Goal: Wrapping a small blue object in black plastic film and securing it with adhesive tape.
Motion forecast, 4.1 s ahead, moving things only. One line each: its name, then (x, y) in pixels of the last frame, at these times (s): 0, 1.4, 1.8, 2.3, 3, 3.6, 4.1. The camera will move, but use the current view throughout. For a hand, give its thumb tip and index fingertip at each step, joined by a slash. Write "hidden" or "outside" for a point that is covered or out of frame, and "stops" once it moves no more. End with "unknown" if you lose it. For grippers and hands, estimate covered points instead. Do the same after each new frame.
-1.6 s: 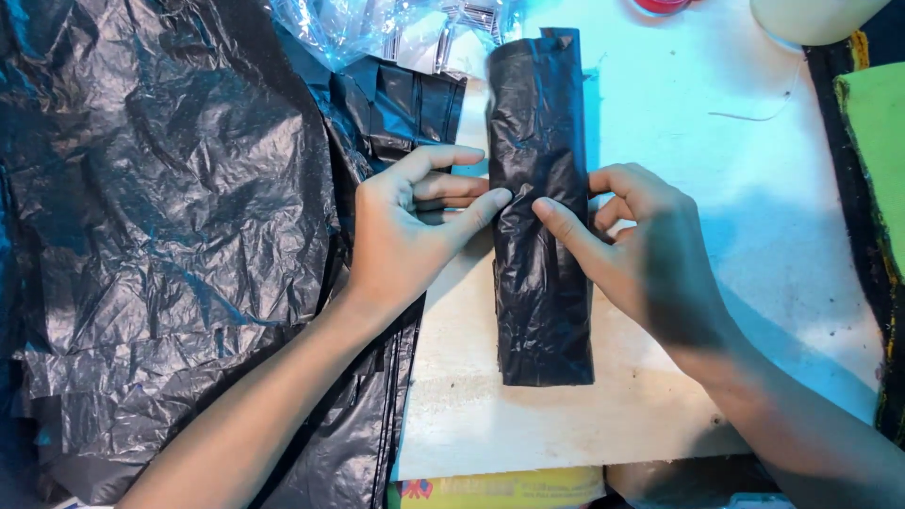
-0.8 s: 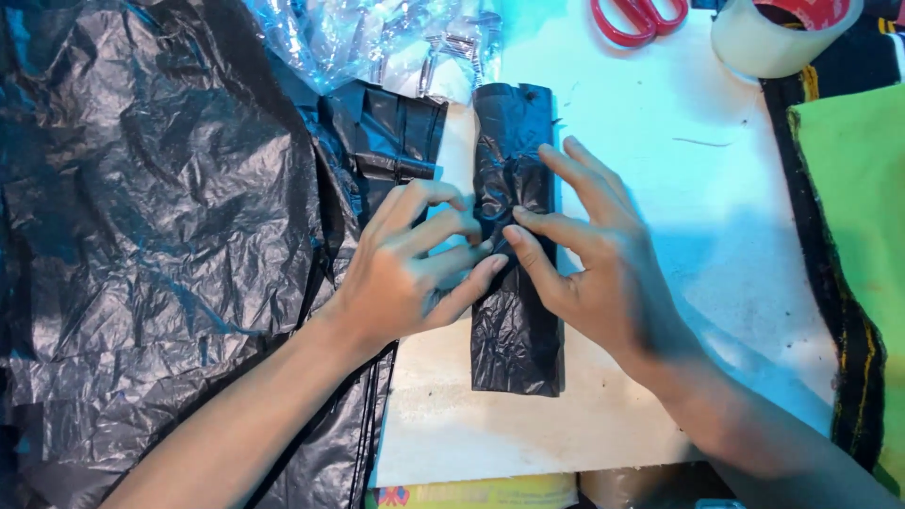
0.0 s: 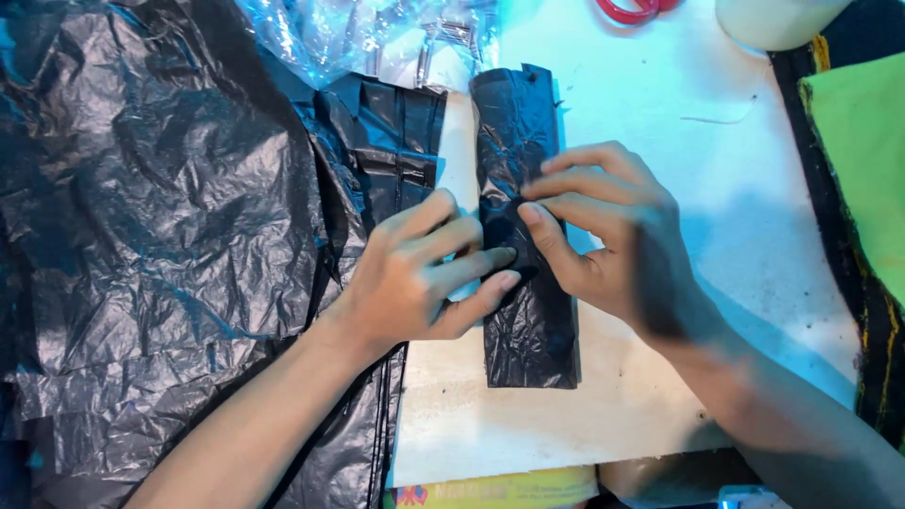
black plastic-wrapped package: (525, 229) (510, 227) (536, 257) stops
clear adhesive tape roll: (782, 18) outside (456, 198) (427, 207) (453, 234) (446, 251) (401, 268)
left hand: (514, 276)/(506, 255) (505, 281)/(490, 273) (506, 288)/(459, 169) (476, 289)/(453, 187) (495, 300)/(487, 240) (482, 290)/(447, 221) (449, 192)/(410, 163)
right hand: (519, 211)/(525, 217) outside (560, 210)/(553, 200) (466, 259)/(480, 238) (501, 283)/(515, 205) (517, 259)/(493, 196) (449, 322)/(451, 245)

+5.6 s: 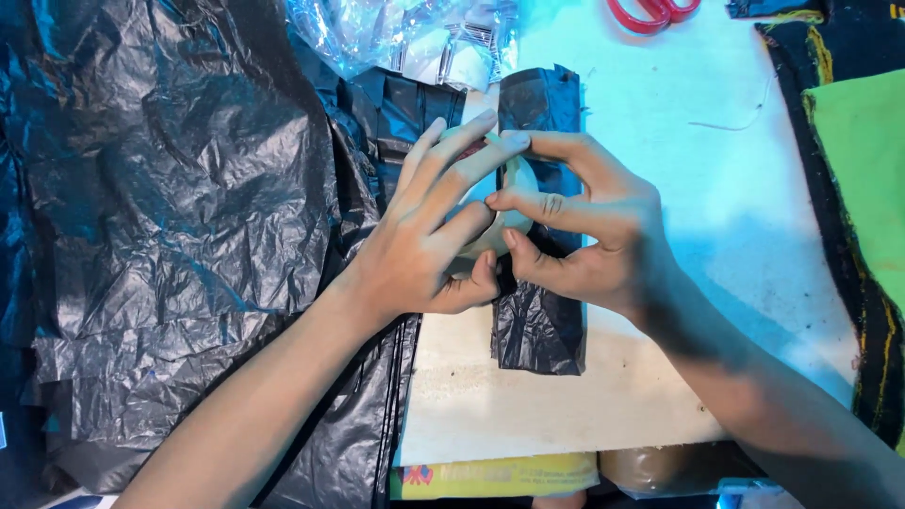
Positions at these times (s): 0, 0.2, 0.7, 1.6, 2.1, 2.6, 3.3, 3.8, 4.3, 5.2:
clear adhesive tape roll: (478, 198) (481, 197) (476, 200) (480, 199) (479, 193) (473, 180) (472, 180) (470, 178) (469, 179) (475, 190)
left hand: (496, 247)/(499, 216) (497, 250)/(500, 222) (491, 251)/(491, 223) (503, 257)/(496, 227) (500, 249)/(486, 225) (509, 227)/(489, 215) (509, 220)/(497, 210) (506, 219)/(492, 204) (511, 220)/(494, 203) (500, 244)/(485, 217)
right hand: (507, 223)/(496, 195) (507, 226)/(497, 198) (499, 237)/(491, 189) (513, 229)/(497, 200) (521, 219)/(507, 179) (524, 189)/(528, 185) (530, 181)/(539, 192) (522, 189)/(527, 173) (526, 181)/(536, 186) (526, 211)/(517, 177)

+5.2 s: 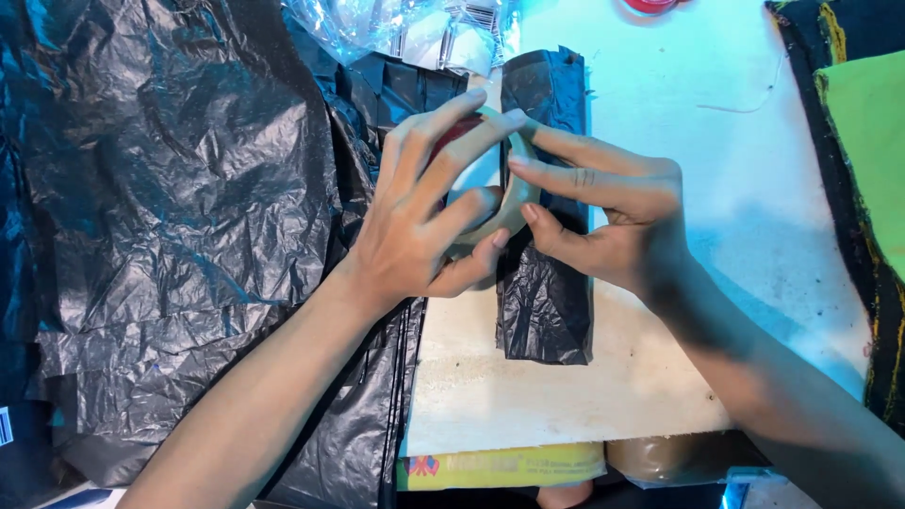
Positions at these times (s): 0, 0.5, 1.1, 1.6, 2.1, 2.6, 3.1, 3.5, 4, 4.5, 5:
clear adhesive tape roll: (478, 178) (478, 181) (482, 186) (484, 192) (486, 192) (487, 195) stops
left hand: (503, 233)/(488, 206) (506, 242)/(488, 215) (511, 247)/(501, 213) (515, 249)/(502, 221) (516, 250)/(507, 224) (510, 252)/(498, 229) (509, 257)/(499, 228) (506, 259)/(499, 223) (498, 262)/(487, 226) (505, 264)/(487, 235) (505, 266)/(490, 237)
right hand: (529, 200)/(520, 164) (538, 190)/(520, 171) (538, 213)/(526, 188) (536, 224)/(530, 202) (535, 227)/(530, 207) (534, 229)/(529, 211) (536, 227)/(523, 211) (541, 219)/(517, 206) (534, 233)/(513, 195) (525, 227)/(518, 200) (536, 223)/(520, 207)

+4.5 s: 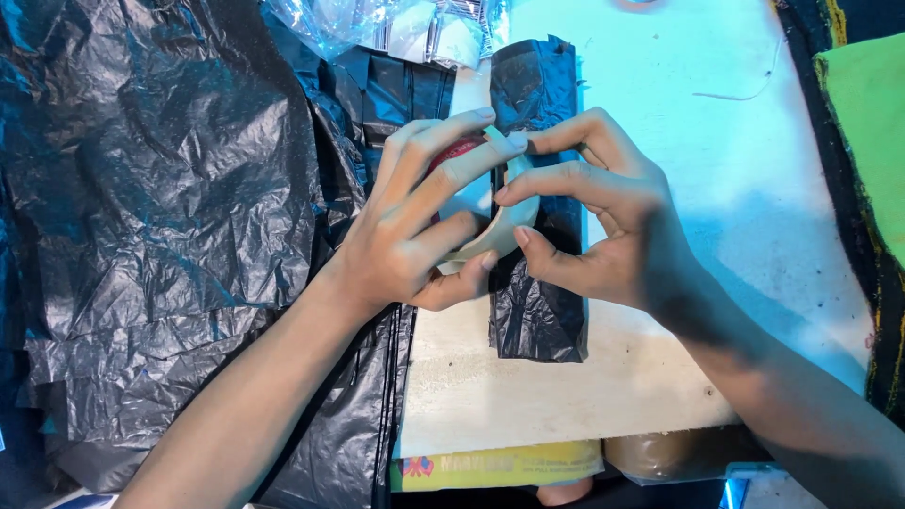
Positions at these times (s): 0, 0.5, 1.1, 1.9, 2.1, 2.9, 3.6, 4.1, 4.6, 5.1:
clear adhesive tape roll: (477, 195) (476, 197) (453, 172) (452, 181) (453, 183) (457, 188) (454, 182) (460, 194) (457, 192) (451, 185)
left hand: (492, 263)/(475, 232) (493, 265)/(479, 235) (506, 222)/(473, 202) (513, 219)/(494, 208) (514, 220)/(485, 214) (504, 231)/(490, 209) (511, 227)/(497, 204) (512, 230)/(471, 227) (507, 242)/(488, 222) (505, 227)/(482, 213)
right hand: (515, 224)/(506, 196) (526, 219)/(508, 203) (510, 203)/(504, 188) (513, 197)/(528, 197) (518, 192)/(529, 192) (517, 214)/(521, 197) (513, 195)/(529, 195) (523, 231)/(519, 182) (532, 203)/(522, 179) (522, 207)/(516, 180)

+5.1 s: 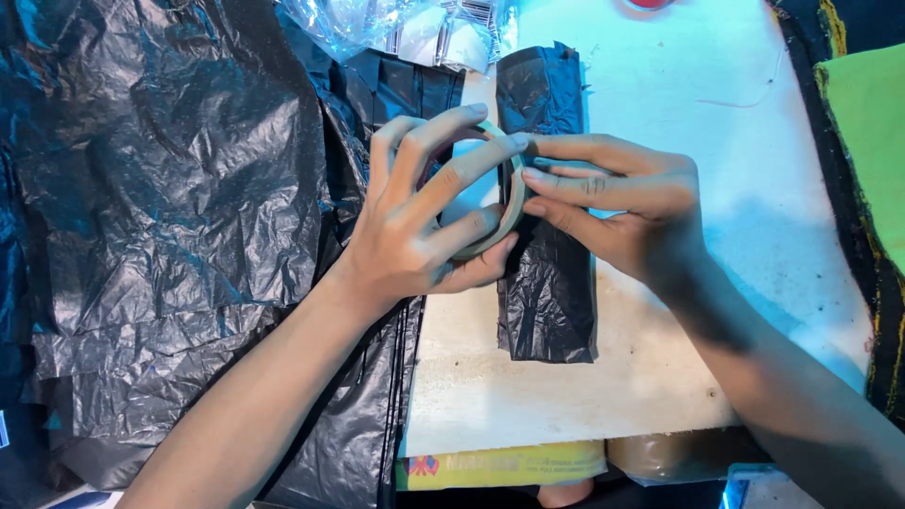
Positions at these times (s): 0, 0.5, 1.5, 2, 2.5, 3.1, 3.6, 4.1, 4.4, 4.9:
clear adhesive tape roll: (461, 187) (454, 183) (488, 197) (447, 234) (460, 242) (466, 232) stops
left hand: (515, 228)/(491, 215) (520, 219)/(485, 209) (443, 226)/(473, 147) (388, 177)/(449, 171) (418, 203)/(465, 186) (415, 184)/(462, 173) stops
right hand: (529, 209)/(525, 183) (526, 187)/(535, 180) (482, 261)/(546, 166) (477, 269)/(463, 210) (485, 293)/(491, 238) (470, 294)/(493, 222) (473, 284)/(491, 222) (471, 283)/(496, 216) (472, 281)/(495, 223) (473, 283)/(489, 219)

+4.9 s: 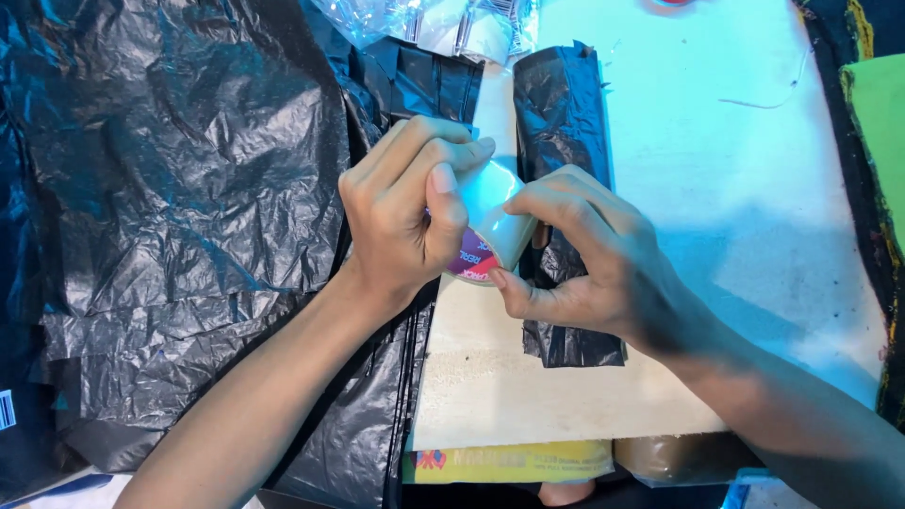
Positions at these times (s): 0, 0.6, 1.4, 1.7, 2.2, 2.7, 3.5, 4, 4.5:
right hand: (490, 276)/(510, 211) (492, 274)/(520, 243) (495, 271)/(511, 215) (493, 271)/(508, 214) (500, 266)/(521, 251) (497, 271)/(509, 219) (496, 273)/(507, 217) (496, 270)/(513, 235) (494, 273)/(507, 229)

